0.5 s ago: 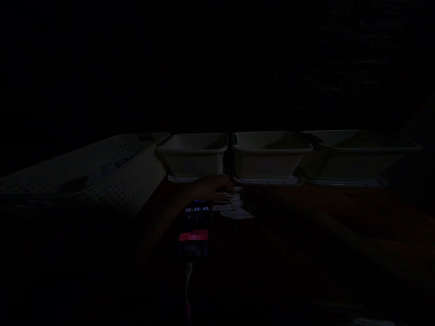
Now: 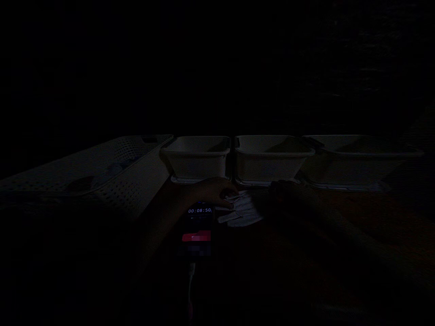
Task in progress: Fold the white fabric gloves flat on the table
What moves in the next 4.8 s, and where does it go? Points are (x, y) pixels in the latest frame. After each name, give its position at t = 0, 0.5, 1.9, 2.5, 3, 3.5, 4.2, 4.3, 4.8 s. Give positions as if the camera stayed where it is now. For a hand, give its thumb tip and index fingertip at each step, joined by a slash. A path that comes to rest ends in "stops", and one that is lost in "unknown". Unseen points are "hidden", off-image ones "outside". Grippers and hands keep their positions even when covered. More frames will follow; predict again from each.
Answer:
white fabric glove: (243, 207) (244, 215) (246, 210) (244, 211) (251, 204) (249, 201) (251, 223) (252, 222) (253, 213)
left hand: (232, 208)/(240, 196) (240, 195)/(244, 184) (240, 180)/(238, 181) (240, 179)/(241, 178) (240, 182)/(237, 186) (236, 174)/(237, 177) (248, 190)/(249, 193) (246, 187)/(245, 192) (242, 181)/(235, 191)
right hand: (277, 195)/(274, 193) (253, 196)/(256, 200) (261, 181)/(261, 187) (257, 185)/(254, 184) (257, 184)/(252, 185) (260, 182)/(255, 182) (256, 187)/(256, 198) (258, 184)/(261, 198) (265, 177)/(269, 192)

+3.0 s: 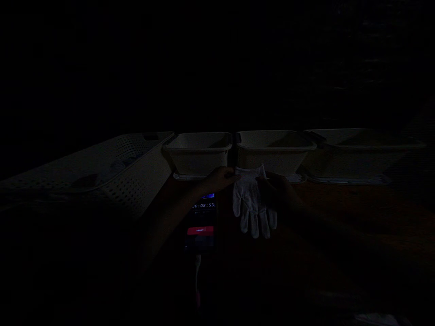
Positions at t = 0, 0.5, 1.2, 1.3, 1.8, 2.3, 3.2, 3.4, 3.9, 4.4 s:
white fabric glove: (253, 198) (251, 196) (254, 217) (254, 216) (255, 207) (251, 213) (246, 196) (245, 192) (244, 181) (246, 179)
left hand: (242, 177)/(239, 181) (238, 169)/(239, 172) (250, 185)/(251, 188) (248, 182)/(247, 188) (244, 176)/(237, 187) (243, 181)/(241, 186) (242, 168)/(239, 173) (239, 165)/(236, 170) (231, 159)/(228, 166) (229, 159)/(228, 165)
right hand: (259, 178)/(254, 180) (262, 177)/(256, 178) (258, 181)/(258, 192) (260, 179)/(262, 192) (267, 171)/(270, 187) (260, 177)/(260, 189) (248, 198)/(245, 192) (249, 194)/(247, 189) (261, 179)/(261, 189) (266, 175)/(272, 186)

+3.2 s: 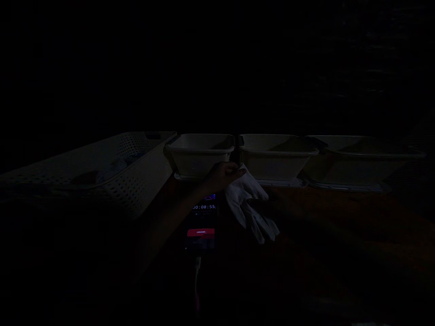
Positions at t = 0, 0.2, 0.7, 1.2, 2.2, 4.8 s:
white fabric glove: (247, 198) (246, 195) (245, 183) (247, 181) (246, 185) (243, 177)
left hand: (245, 171)/(241, 175) (241, 168)/(238, 173) (233, 161)/(230, 168) (231, 161)/(230, 167) (235, 165)/(233, 169) (229, 158)/(228, 161)
right hand: (249, 201)/(247, 195) (250, 197)/(249, 192) (263, 182)/(263, 192) (268, 178)/(273, 190) (275, 184)/(274, 188) unknown

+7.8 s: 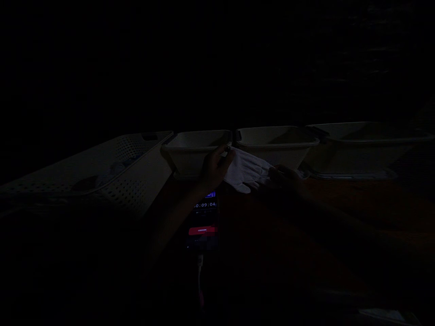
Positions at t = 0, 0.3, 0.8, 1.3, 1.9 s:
left hand: (236, 152)/(234, 155) (235, 152)/(234, 155) (231, 149)/(231, 153) (227, 148)/(226, 154) (224, 151)/(223, 153)
right hand: (271, 169)/(272, 176) (276, 166)/(276, 171) (278, 163)/(279, 169) (283, 160)/(282, 166) (289, 155)/(288, 160)

